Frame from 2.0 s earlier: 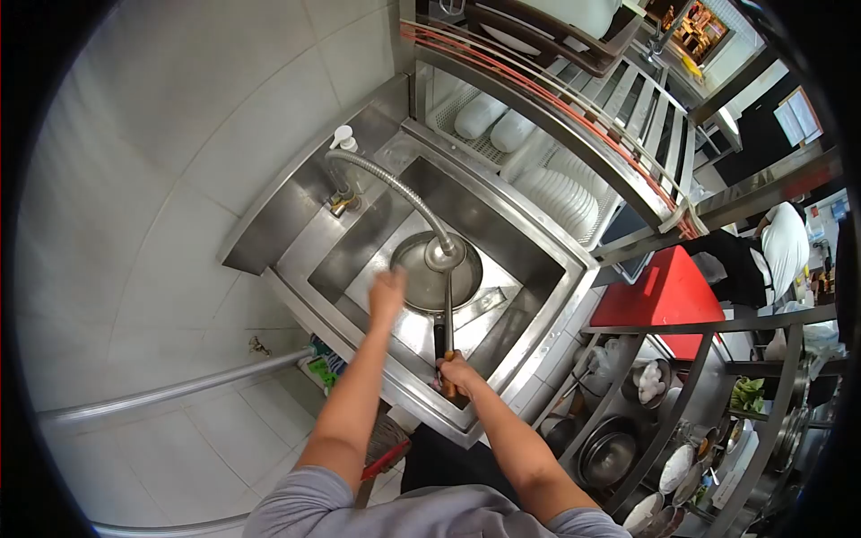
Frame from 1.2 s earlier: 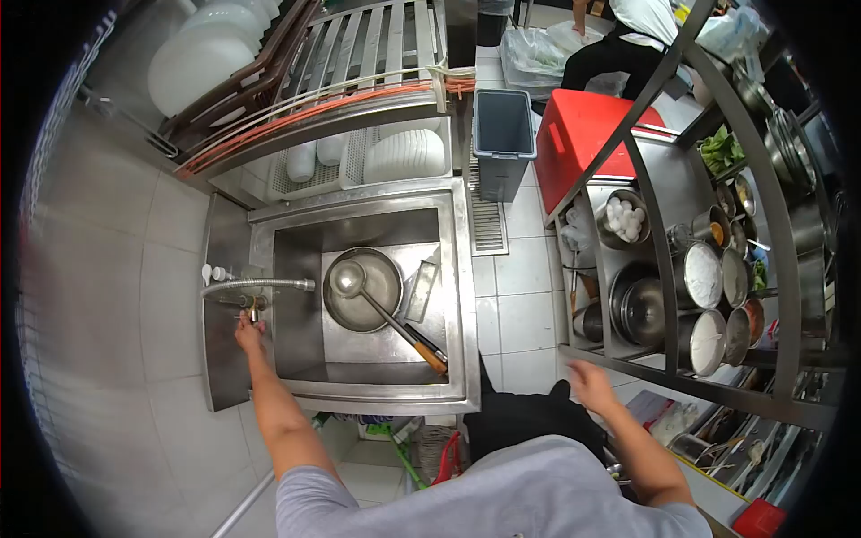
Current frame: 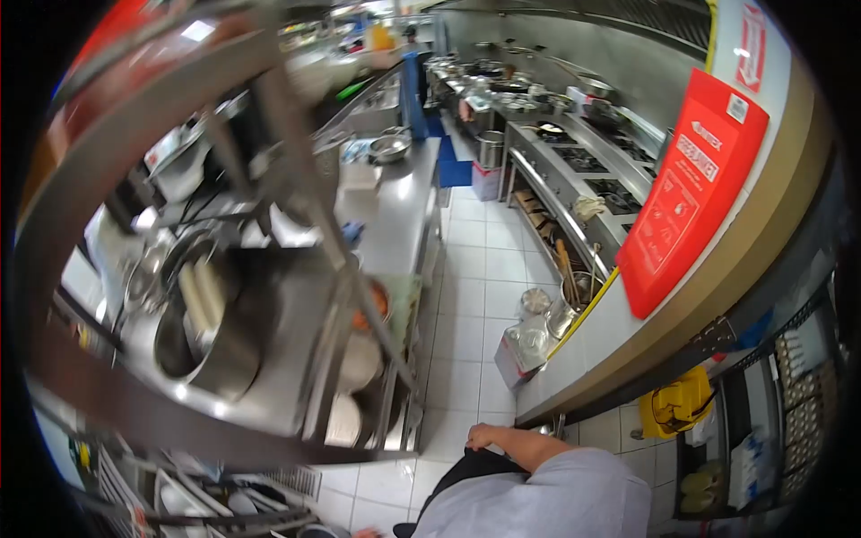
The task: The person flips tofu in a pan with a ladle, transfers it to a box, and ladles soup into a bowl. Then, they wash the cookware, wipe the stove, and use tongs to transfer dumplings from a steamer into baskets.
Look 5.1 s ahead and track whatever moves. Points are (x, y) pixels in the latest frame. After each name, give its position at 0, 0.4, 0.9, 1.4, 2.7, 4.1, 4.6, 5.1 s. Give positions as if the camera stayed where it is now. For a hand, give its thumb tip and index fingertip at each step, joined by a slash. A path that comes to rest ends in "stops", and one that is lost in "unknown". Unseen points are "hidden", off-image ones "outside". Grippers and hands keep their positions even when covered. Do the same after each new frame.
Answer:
beige wiping cloth: (588, 207) (588, 207) (588, 207) (589, 202) (561, 125) (572, 124) (608, 162) (584, 173)
left hand: (389, 510)/(390, 513) (475, 368)/(472, 373) (491, 283)/(487, 288) (484, 181)/(481, 186) (515, 159)/(519, 165) (522, 162)/(525, 169) (477, 174)/(478, 177) (539, 145)/(537, 147)
right hand: (468, 441)/(473, 442) (519, 369)/(520, 369) (533, 267)/(532, 270) (579, 200)/(589, 190) (565, 125)/(561, 122) (573, 125)/(569, 123) (607, 159)/(607, 157) (582, 170)/(587, 171)

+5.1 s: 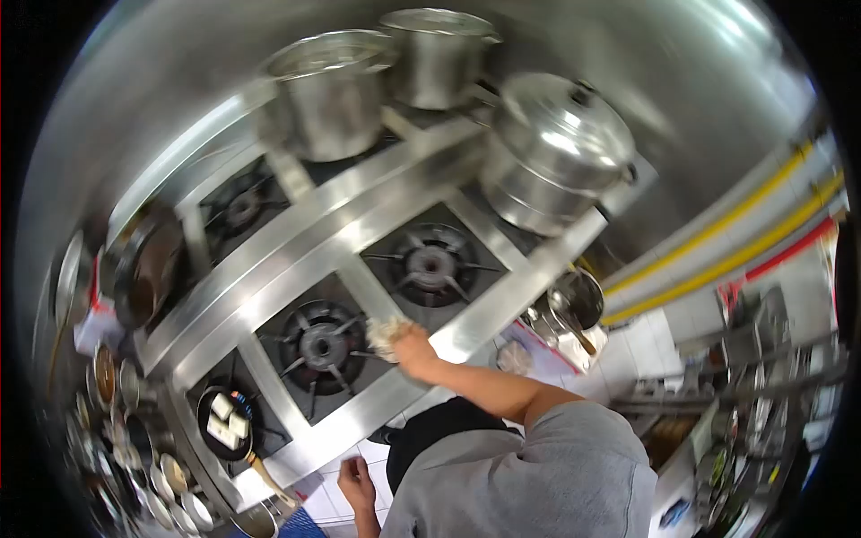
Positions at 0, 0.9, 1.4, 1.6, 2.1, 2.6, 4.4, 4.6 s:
domed steel steamer lid: (565, 124) (577, 139) (543, 103) (501, 71) (453, 67) (470, 70) hidden hidden
metal tongs: hidden (568, 272) (629, 274) (660, 263) (722, 201) (602, 99) hidden hidden
left hand: (364, 461)/(363, 463) (627, 116)/(626, 101) (563, 55)/(572, 52) (506, 36)/(513, 27) (432, 44)/(440, 34) (438, 43)/(442, 33) unknown
right hand: (401, 344)/(395, 331) (565, 272)/(569, 277) (627, 267)/(626, 274) (657, 258)/(655, 265) (759, 196)/(753, 196) (606, 70)/(610, 80) unknown

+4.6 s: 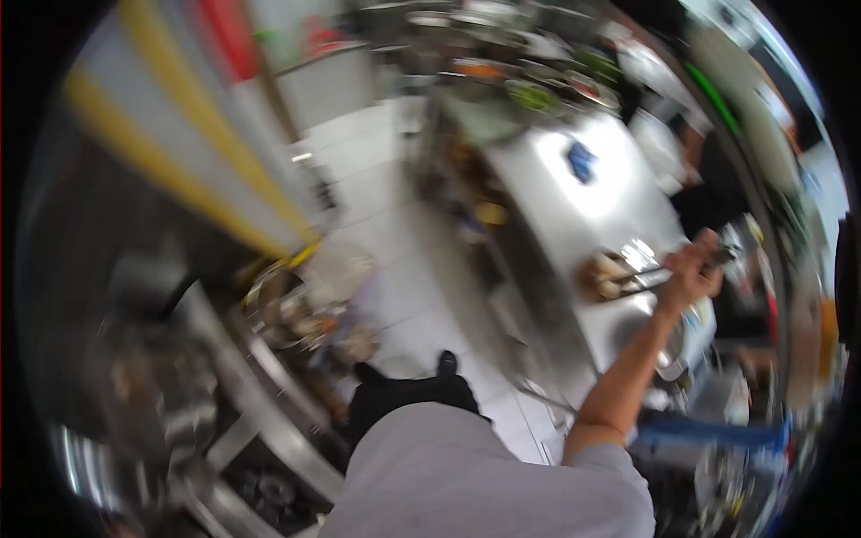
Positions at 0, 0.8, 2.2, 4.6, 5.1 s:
domed steel steamer lid: hidden (116, 490) (112, 367) hidden hidden
metal tongs: hidden hidden (621, 226) (681, 386) (681, 386)
bamboo basket of dumplings: (131, 379) (131, 379) (576, 223) (587, 224) (587, 224)
long blue towel: (706, 433) (706, 433) (706, 433) hidden (733, 441)

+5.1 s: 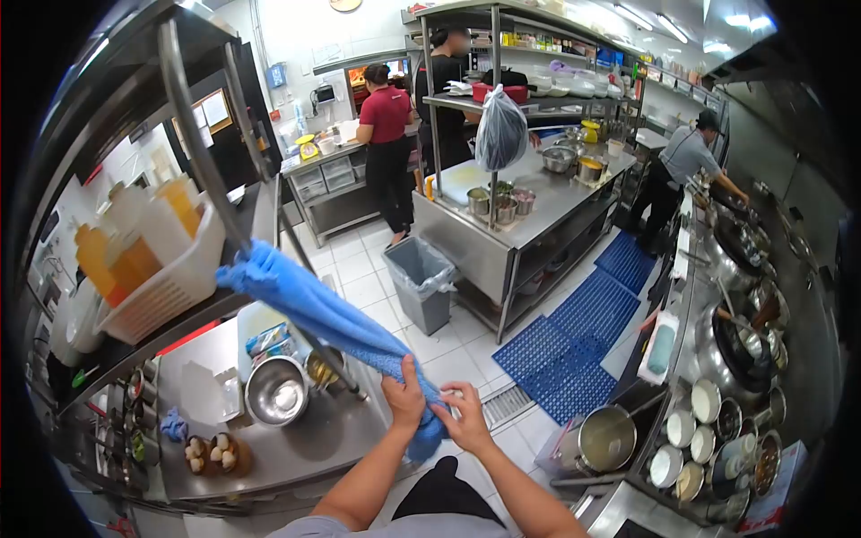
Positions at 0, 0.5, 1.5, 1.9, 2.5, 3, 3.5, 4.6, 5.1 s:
long blue towel: (336, 323) (298, 337) hidden hidden hidden hidden hidden (337, 372) (337, 372)
left hand: (406, 357)/(407, 362) (396, 334)/(382, 340) (374, 307)/(368, 316) (314, 242)/(312, 246) (331, 242)/(329, 245) (400, 159)/(399, 163) (425, 141)/(424, 144) (431, 122)/(428, 120) (428, 124)/(426, 123)
right hand: (437, 409)/(440, 396) (542, 450)/(547, 458) (387, 260)/(389, 265) (394, 244)/(400, 249) (392, 214)/(395, 219) (430, 177)/(433, 182) (472, 187)/(474, 192) (440, 115)/(439, 117) (432, 119)/(431, 120)

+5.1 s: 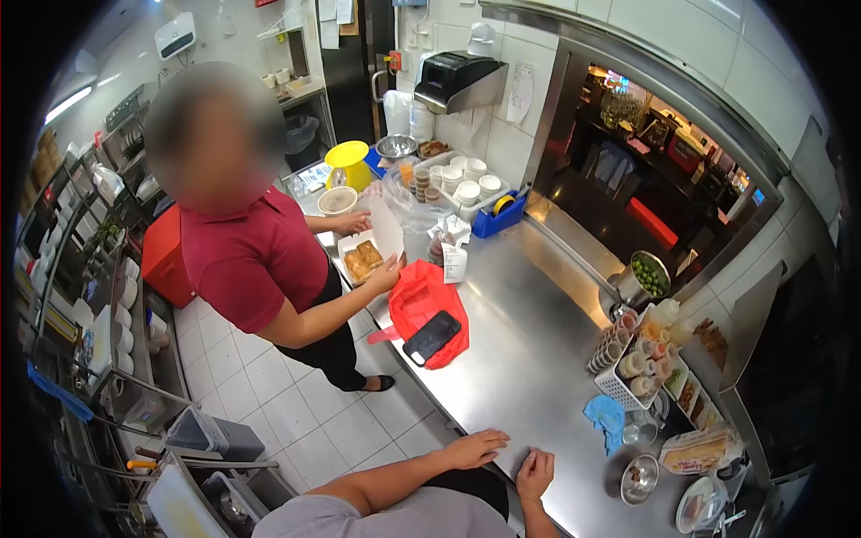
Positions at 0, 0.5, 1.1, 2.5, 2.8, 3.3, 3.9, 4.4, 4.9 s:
bamboo basket of dumplings: hidden hidden hidden hidden hidden (64, 293) hidden hidden (92, 292)
left hand: (495, 454)/(504, 445) (371, 484)/(359, 488) (345, 511)/(344, 517) (92, 372)/(93, 376) (57, 349)/(55, 357) (55, 350)/(58, 353) (66, 343)/(64, 352) (103, 315)/(103, 322) (96, 292)/(93, 297)
right hand: (534, 455)/(533, 453) (490, 445)/(489, 440) (400, 453)/(399, 447) (145, 323)/(149, 321) (103, 307)/(106, 307) (82, 276)/(84, 279) (88, 316)/(90, 317) (91, 316)/(91, 315) (99, 286)/(97, 287)

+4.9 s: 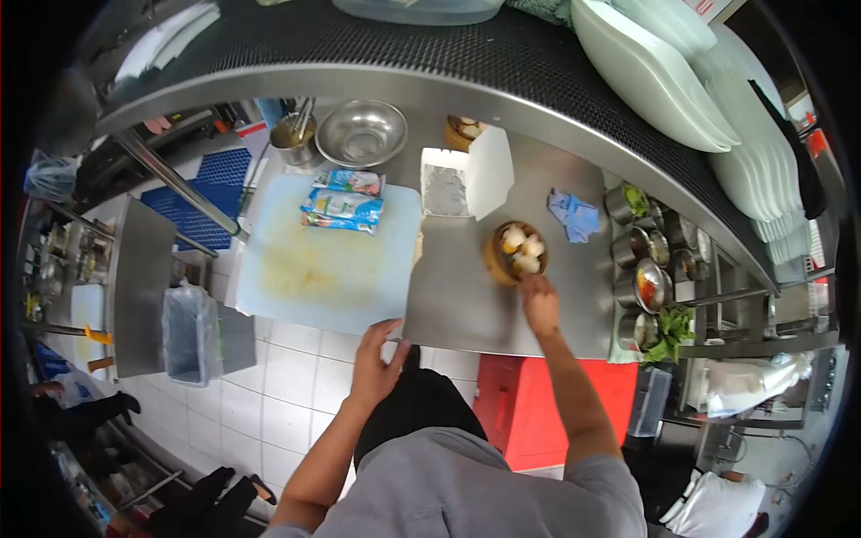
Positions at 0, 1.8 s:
bamboo basket of dumplings: (465, 130) (460, 260)
bamboo basket of dumplings: (517, 253) (527, 274)
left hand: (404, 344)/(397, 321) (469, 314)/(461, 299)
right hand: (524, 284)/(523, 276) (551, 284)/(549, 288)

